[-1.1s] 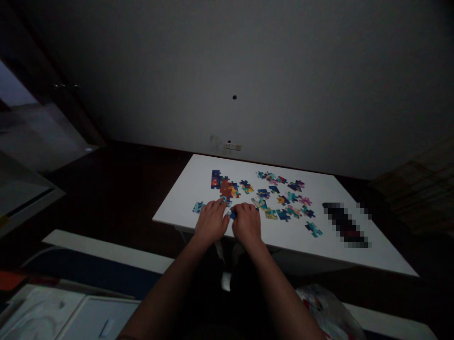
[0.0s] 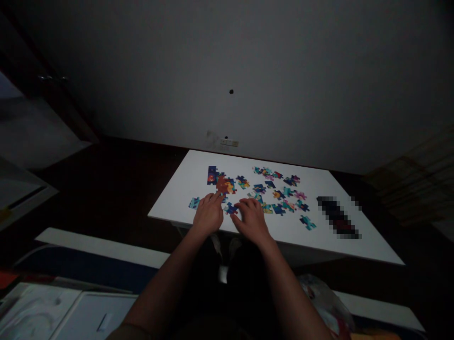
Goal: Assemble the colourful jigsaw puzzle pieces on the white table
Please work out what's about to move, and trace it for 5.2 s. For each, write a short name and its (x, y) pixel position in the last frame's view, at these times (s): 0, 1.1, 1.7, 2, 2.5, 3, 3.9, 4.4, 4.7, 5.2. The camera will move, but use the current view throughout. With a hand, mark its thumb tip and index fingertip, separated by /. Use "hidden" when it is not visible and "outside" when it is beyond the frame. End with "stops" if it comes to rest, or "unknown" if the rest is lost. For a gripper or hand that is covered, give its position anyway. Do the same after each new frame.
dark blue jigsaw piece: (231, 209) (234, 208) (233, 209) (232, 211) (221, 202) (214, 192) (210, 191) (212, 193) (214, 192) (231, 201)
left hand: (219, 208)/(225, 196) (227, 214)/(230, 204) (228, 216)/(230, 207) (227, 216)/(230, 208) (216, 199)/(220, 192) (209, 192)/(218, 182) (212, 182)/(213, 182) (214, 192)/(217, 184) (214, 188)/(214, 182) (230, 199)/(229, 194)
right hand: (234, 214)/(234, 207) (241, 210)/(240, 204) (241, 209)/(237, 205) (237, 213)/(235, 210) (235, 214)/(235, 217) (237, 213)/(236, 217) (237, 214)/(236, 217) (236, 214)/(236, 217) (236, 214)/(236, 217) (239, 211)/(236, 211)

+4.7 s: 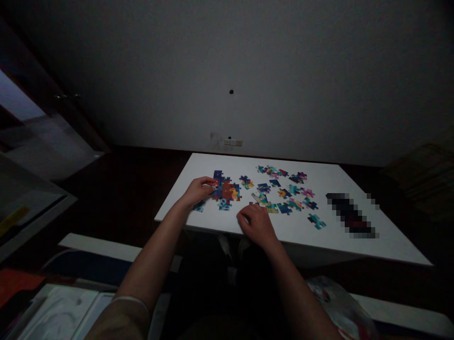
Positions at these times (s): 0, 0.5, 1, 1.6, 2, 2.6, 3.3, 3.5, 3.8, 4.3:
dark blue jigsaw piece: (216, 194) (233, 202) (240, 210) (237, 215) (235, 213) (237, 208) (234, 204) stops
left hand: (216, 190)/(216, 183) (232, 200)/(231, 195) (239, 207)/(239, 197) (235, 211)/(233, 201) (226, 210)/(230, 200) (232, 216)/(237, 214) (232, 219)/(236, 220) stops
right hand: (240, 215)/(240, 218) (242, 212)/(240, 211) (240, 214)/(239, 199) (239, 214)/(238, 214) (242, 211)/(240, 211) (243, 208)/(242, 203) (239, 204)/(237, 200) stops

